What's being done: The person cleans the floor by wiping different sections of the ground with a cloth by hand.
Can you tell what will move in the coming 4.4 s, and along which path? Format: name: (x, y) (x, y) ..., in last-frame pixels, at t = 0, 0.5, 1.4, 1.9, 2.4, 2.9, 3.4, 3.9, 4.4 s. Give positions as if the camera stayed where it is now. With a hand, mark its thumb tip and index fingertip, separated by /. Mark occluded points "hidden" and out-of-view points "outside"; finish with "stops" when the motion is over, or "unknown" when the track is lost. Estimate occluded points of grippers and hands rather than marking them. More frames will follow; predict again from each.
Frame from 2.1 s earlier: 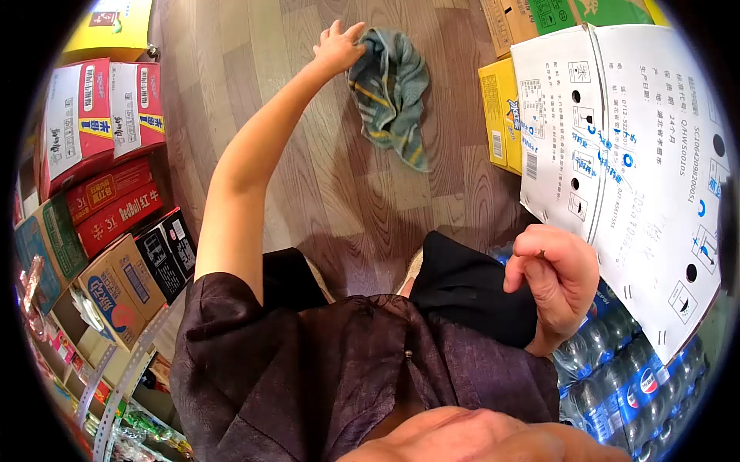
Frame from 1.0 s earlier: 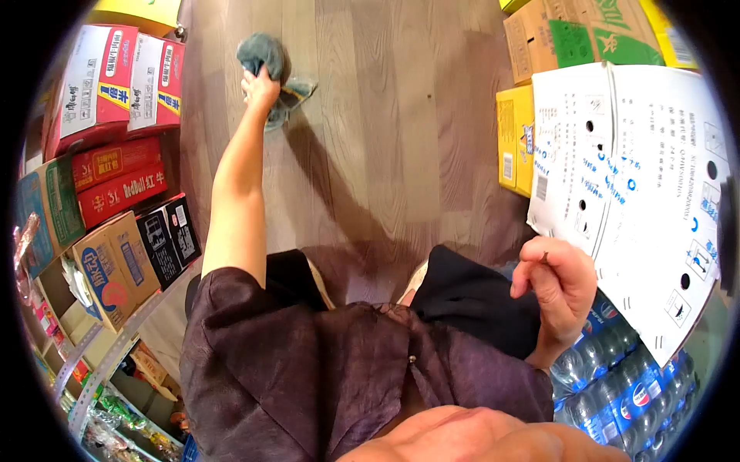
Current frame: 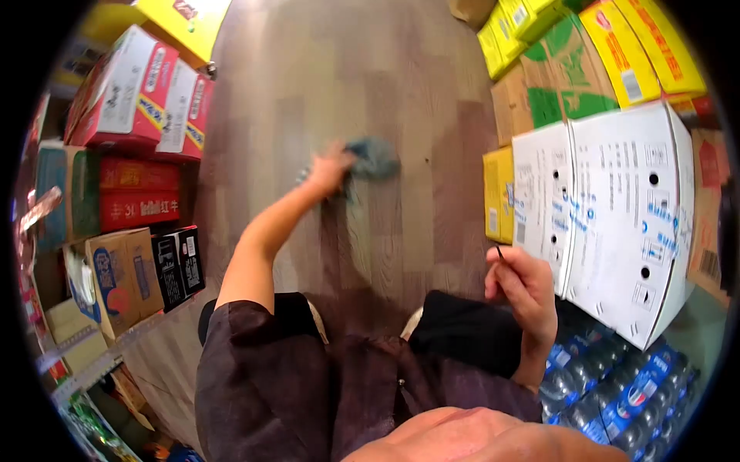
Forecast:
gray-green cloth with yellow stripes: (360, 162) (392, 180) (343, 142) (242, 199) (422, 234) (334, 161) (240, 261) (226, 230) (326, 128)
small thin dark stick: (499, 252) (575, 244) (609, 273) (607, 274) (588, 256) (577, 237) (553, 216) (543, 222) (534, 226)
left hand: (339, 171)/(351, 161) (393, 203)/(404, 187) (331, 141)/(336, 128) (243, 201)/(235, 201) (438, 265)/(445, 240) (318, 171)/(326, 157) (255, 285)/(240, 269) (233, 227)/(219, 222) (360, 114)/(356, 107)
right hand: (498, 269)/(486, 260) (550, 263)/(540, 245) (603, 283)/(592, 270) (600, 286)/(588, 267) (580, 271)/(564, 253) (570, 254)/(552, 234) (549, 233)/(528, 216) unknown

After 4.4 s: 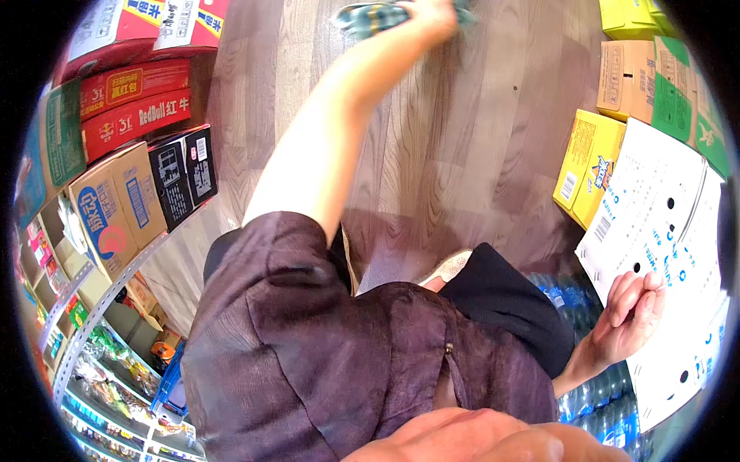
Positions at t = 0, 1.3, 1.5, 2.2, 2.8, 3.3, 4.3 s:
gray-green cloth with yellow stripes: (391, 16) (263, 30) (294, 45) (262, 283) (241, 383) (231, 392) (175, 245)
small thin dark stick: (653, 290) (650, 272) (628, 264) (408, 433) (307, 457) (265, 441) hidden
left hand: (442, 8)/outside (276, 31)/(264, 28) (334, 28)/(329, 22) (264, 314)/(260, 288) (246, 400)/(241, 383) (238, 406)/(232, 391) (171, 241)/(164, 237)
right hand: (652, 295)/(648, 269) (639, 285)/(630, 267) (613, 283)/(602, 264) (377, 412)/(380, 403) outside/(316, 460) (263, 444)/(264, 434) (158, 319)/(158, 311)

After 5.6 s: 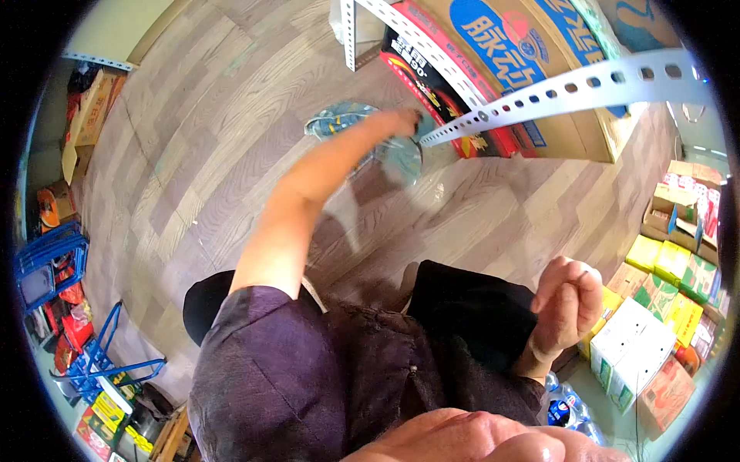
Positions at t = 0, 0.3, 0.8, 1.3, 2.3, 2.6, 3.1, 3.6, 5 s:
gray-green cloth with yellow stripes: (384, 144) (367, 112) (401, 189) (399, 159) (402, 197) (351, 199) (404, 173) (402, 177) (241, 199)
left hand: (406, 130)/(417, 122) (386, 111)/(393, 89) (448, 212)/(452, 204) (451, 164)/(448, 139) (377, 259)/(379, 255) (363, 194)/(369, 198) (434, 203)/(448, 198) (441, 200)/(450, 190) (257, 216)/(257, 203)
right hand: (564, 286)/(561, 271) (581, 309)/(570, 310) (586, 313)/(584, 307) (594, 326)/(586, 328) (592, 314)/(579, 330) (586, 316)/(574, 334) (589, 292)/(587, 278) (586, 298)/(579, 286) (591, 278)/(593, 248)

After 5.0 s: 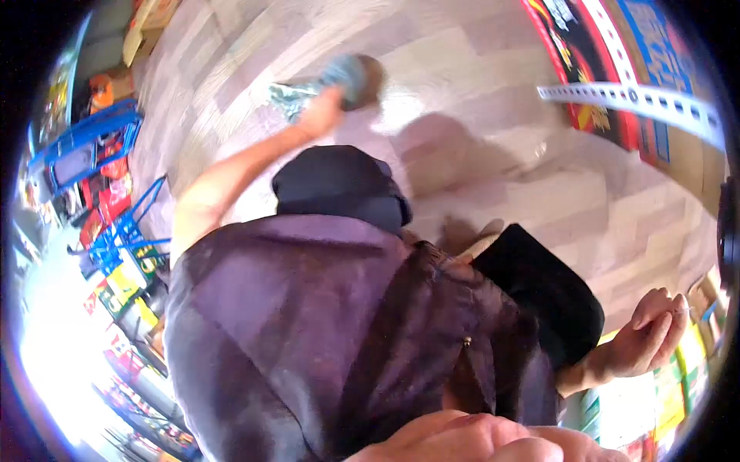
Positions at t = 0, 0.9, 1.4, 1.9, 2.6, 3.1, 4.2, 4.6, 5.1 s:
gray-green cloth with yellow stripes: (327, 85) (284, 210) (271, 39) (272, 96) (278, 165) outside (541, 127) (358, 118) (388, 50)
small thin dark stick: hidden hidden (667, 204) (664, 208) (661, 214) (665, 261) (649, 357) (655, 338) (661, 312)
left hand: (340, 107)/(344, 93) (262, 169)/(250, 178) (316, 11)/(307, 12) unknown
right hand: (670, 323)/(683, 294) (654, 228)/(655, 203) (651, 217)/(651, 196) unknown

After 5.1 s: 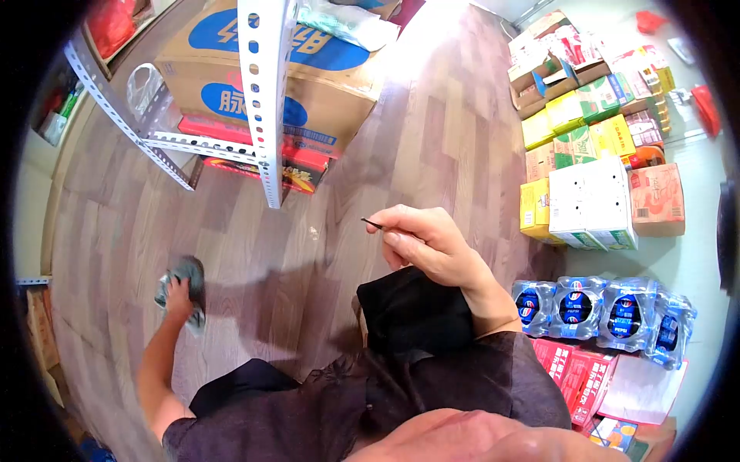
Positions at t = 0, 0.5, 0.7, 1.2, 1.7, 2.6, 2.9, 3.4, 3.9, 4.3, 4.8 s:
gray-green cloth with yellow stripes: (185, 286) (256, 267) (274, 280) (148, 300) (151, 265) outside outside hidden hidden hidden hidden
small thin dark stick: (371, 223) (364, 221) (362, 220) (360, 221) (300, 255) (377, 408) hidden hidden hidden hidden hidden
left hand: (189, 301)/(187, 281) (282, 283)/(281, 281) (290, 304)/(293, 298) (153, 296)/(142, 288) (137, 263)/(140, 257) outside outside unknown
right hand: (390, 236)/(371, 229) (361, 231)/(345, 222) (370, 243)/(352, 228) (365, 238)/(355, 226) (313, 256)/(302, 253) (381, 412)/(392, 410) outside unknown

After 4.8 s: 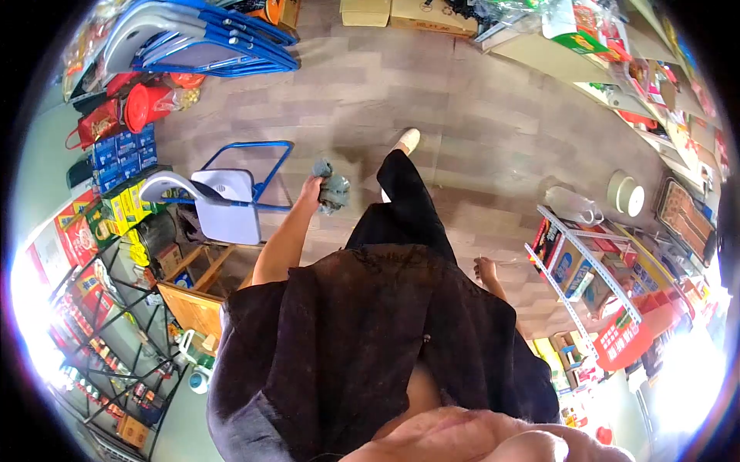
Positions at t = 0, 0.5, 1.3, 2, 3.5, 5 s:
gray-green cloth with yellow stripes: (332, 187) (335, 83) (391, 57) (347, 37) (340, 37) (323, 66)
left hand: (322, 176)/(325, 171) (327, 86)/(329, 79) (406, 67)/(404, 58) (366, 33)/(355, 29) (342, 41)/(348, 32) (328, 81)/(335, 73)
right hand: (476, 259)/(473, 260) (436, 140)/(435, 143) (435, 74)/(435, 73) (442, 81)/(443, 77) (439, 79)/(439, 82) (432, 78)/(433, 79)

